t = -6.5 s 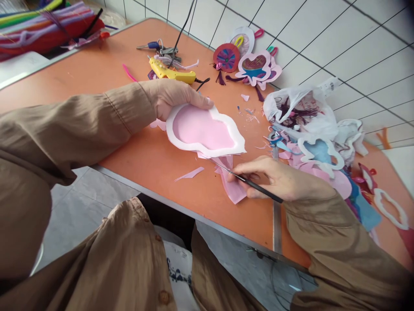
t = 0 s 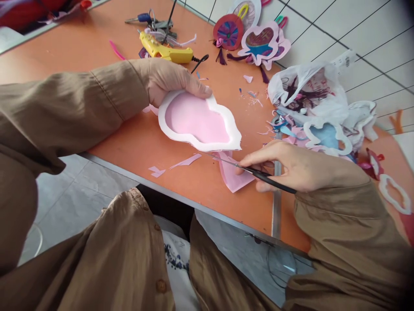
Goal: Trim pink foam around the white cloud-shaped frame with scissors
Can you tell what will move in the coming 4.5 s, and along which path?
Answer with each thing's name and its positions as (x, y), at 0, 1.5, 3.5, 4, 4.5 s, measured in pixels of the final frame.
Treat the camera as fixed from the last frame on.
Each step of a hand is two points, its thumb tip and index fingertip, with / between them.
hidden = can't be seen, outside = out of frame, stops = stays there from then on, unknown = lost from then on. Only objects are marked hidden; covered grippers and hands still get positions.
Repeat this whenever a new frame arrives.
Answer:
left hand: (212, 97)/(213, 103) (208, 99)/(209, 108) (208, 91)/(206, 92) (220, 81)/(211, 91) (232, 95)/(213, 102)
right hand: (245, 187)/(238, 180) (241, 182)/(227, 173) unknown

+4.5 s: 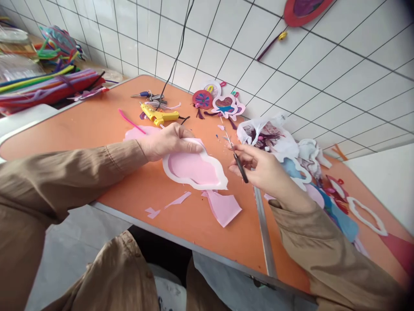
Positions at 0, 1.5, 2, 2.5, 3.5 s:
white cloud-shaped frame with pink foam: (194, 168) (198, 174) (198, 171) (208, 151) (201, 159)
left hand: (209, 154)/(198, 156) (214, 160)/(201, 164) unknown

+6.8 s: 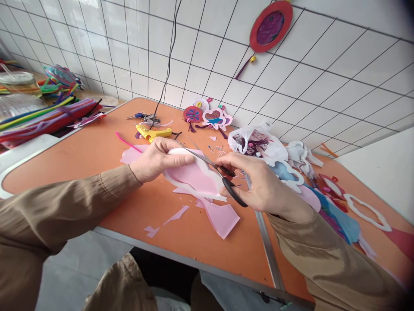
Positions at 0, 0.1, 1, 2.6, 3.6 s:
black-handled scissors: (221, 171) (221, 171) (223, 173) (232, 178) (234, 180)
left hand: (198, 159)/(196, 160) (197, 159)/(195, 160) (199, 158)/(196, 158) (201, 170)/(187, 170) (198, 175)/(193, 176)
right hand: (218, 183)/(215, 173) (218, 181)/(215, 173) (221, 180)/(216, 174) (232, 180)/(222, 180) (239, 180)/(228, 183)

